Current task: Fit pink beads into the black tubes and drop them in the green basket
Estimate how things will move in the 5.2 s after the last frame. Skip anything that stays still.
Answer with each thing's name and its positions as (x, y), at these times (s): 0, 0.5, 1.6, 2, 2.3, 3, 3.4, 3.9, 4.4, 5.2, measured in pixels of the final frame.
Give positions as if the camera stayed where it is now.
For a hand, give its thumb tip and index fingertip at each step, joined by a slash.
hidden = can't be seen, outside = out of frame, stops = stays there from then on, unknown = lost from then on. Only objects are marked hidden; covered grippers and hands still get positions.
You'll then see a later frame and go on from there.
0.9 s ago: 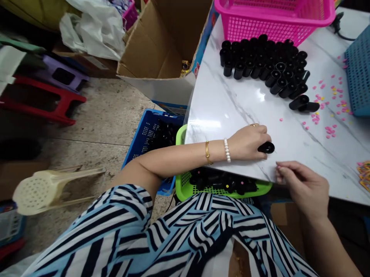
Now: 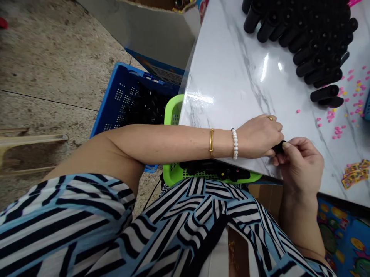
black plastic tube: (278, 147) (276, 150) (269, 151) (267, 150) (264, 151) (267, 151) (264, 152) (262, 153) stops
left hand: (276, 152)/(271, 145) (270, 149)/(271, 147) (280, 153)/(275, 150) (276, 153)/(269, 153) (271, 154)/(270, 153) (266, 151)/(268, 148) (267, 150)/(259, 146) (262, 150)/(255, 146) (264, 150)/(269, 145) (284, 151)/(267, 150)
right hand: (281, 143)/(289, 145) (281, 142)/(287, 144) (275, 150)/(274, 142) (257, 152)/(266, 145) (257, 149)/(267, 148) (255, 149)/(266, 144) (257, 151)/(265, 147) (257, 151)/(263, 147) (257, 151)/(261, 148) (254, 150)/(263, 148)

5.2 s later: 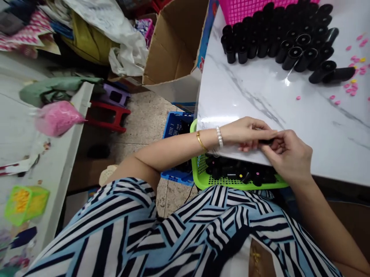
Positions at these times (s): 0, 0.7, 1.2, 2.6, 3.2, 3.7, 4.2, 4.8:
black plastic tube: (267, 142) (267, 150) hidden hidden hidden hidden hidden hidden
black plastic tube: (292, 58) (292, 58) (292, 58) (272, 117) (277, 120) (263, 126) hidden hidden
black plastic tube: (341, 75) (341, 75) (341, 75) (341, 75) (341, 75) (341, 75) (337, 77) (279, 113)
left hand: (285, 135)/(274, 140) (271, 152)/(268, 154) (256, 165)/(260, 148) (277, 123)/(276, 115) (279, 121)/(277, 117) (268, 136)/(268, 127) (242, 177)/(256, 167) (280, 120)/(280, 113)
right hand: (262, 144)/(271, 140) (257, 154)/(264, 149) (299, 98)/(300, 99) (275, 115)/(282, 116) (274, 109)/(285, 108) (265, 124)/(272, 125) (345, 82)/(352, 69) (329, 110)/(336, 100)

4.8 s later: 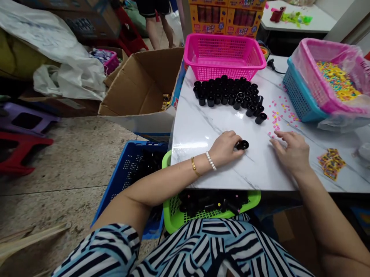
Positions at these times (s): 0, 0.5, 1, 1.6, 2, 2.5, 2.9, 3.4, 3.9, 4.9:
black plastic tube: (242, 145) (244, 146) (246, 151) (246, 151) (244, 149) (244, 149) (245, 150) (243, 150) (244, 151) hidden
left hand: (243, 150)/(243, 144) (248, 153)/(246, 143) (250, 155)/(249, 148) (249, 154)/(247, 152) (250, 154)/(252, 149) (248, 155)/(249, 149) (246, 154)/(248, 149) (246, 155)/(247, 151) (249, 149)/(244, 150) (245, 193)/(240, 179)
right hand: (270, 142)/(271, 135) (273, 140)/(274, 140) (252, 149)/(255, 150) (249, 149)/(256, 149) (249, 149)/(256, 149) (247, 150)/(248, 147) (249, 147)/(251, 148) (247, 149)/(248, 148) (242, 155)/(243, 147) (285, 144)/(284, 143)

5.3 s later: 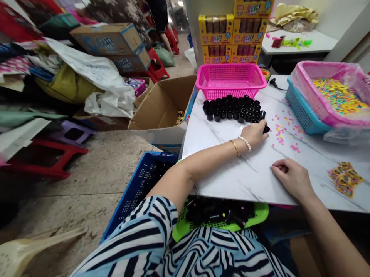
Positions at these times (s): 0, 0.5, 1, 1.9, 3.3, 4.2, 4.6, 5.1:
black plastic tube: (266, 129) (268, 138) (256, 165) (257, 165) (249, 168) hidden hidden hidden
bunch of pink and yellow beads: (287, 129) (287, 129) (287, 129) (287, 129) (287, 129) (287, 129) (280, 134) (281, 135)
left hand: (268, 134)/(266, 125) (266, 144)/(269, 133) (258, 169)/(257, 163) (258, 169)/(257, 164) (255, 169)/(252, 172) (225, 218)/(230, 213) (269, 183)/(266, 177) (266, 194)/(262, 184)
right hand: (273, 166)/(274, 166) (274, 153)/(278, 152) (258, 165)/(263, 165) (254, 161)/(263, 160) (248, 172)/(250, 167) (291, 149)/(304, 137) (278, 111)/(282, 105) (269, 102)/(275, 98)

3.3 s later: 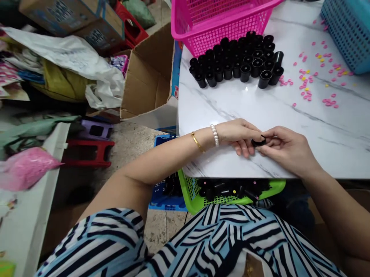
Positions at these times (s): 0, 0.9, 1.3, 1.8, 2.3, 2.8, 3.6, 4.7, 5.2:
bunch of pink and yellow beads: (315, 77) (315, 77) (306, 83) (307, 85) (309, 86) (312, 86) (304, 83) (311, 82) (314, 83)
left hand: (267, 142)/(264, 144) (236, 192)/(241, 187) (286, 154)/(282, 148) (282, 168)/(277, 155) (280, 165)/(277, 155) (280, 166)/(276, 155) (280, 168)/(278, 154) (279, 166)/(277, 154) (280, 171)/(275, 156)
right hand: (258, 145)/(261, 138) (323, 104)/(350, 79) (305, 44)/(313, 30) (290, 33)/(300, 22) (293, 48)/(302, 39) (297, 54)/(309, 54) (307, 65)/(320, 61) (326, 84)/(333, 73) (341, 70)/(347, 59)

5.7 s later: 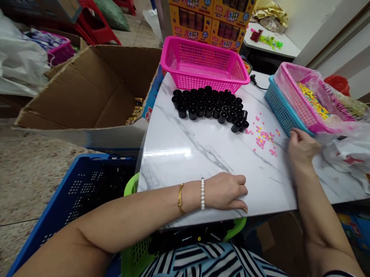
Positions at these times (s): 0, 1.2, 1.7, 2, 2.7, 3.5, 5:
black plastic tube: (244, 115) (244, 115) (244, 115) (244, 115) (244, 115) (261, 120) (234, 171)
bunch of pink and yellow beads: (263, 138) (255, 144) (259, 150) stops
left hand: (249, 213)/(240, 196) (248, 200)/(243, 188) (248, 198)/(243, 188) (247, 196)/(243, 187) (246, 196)/(242, 187) (243, 163)/(241, 151) (240, 177)/(237, 168)
right hand: (291, 129)/(291, 127) (254, 150)/(244, 134) (245, 129)/(243, 118) (252, 129)/(243, 121) (248, 131)/(238, 128) (258, 125)/(256, 116) (240, 170)/(241, 169)

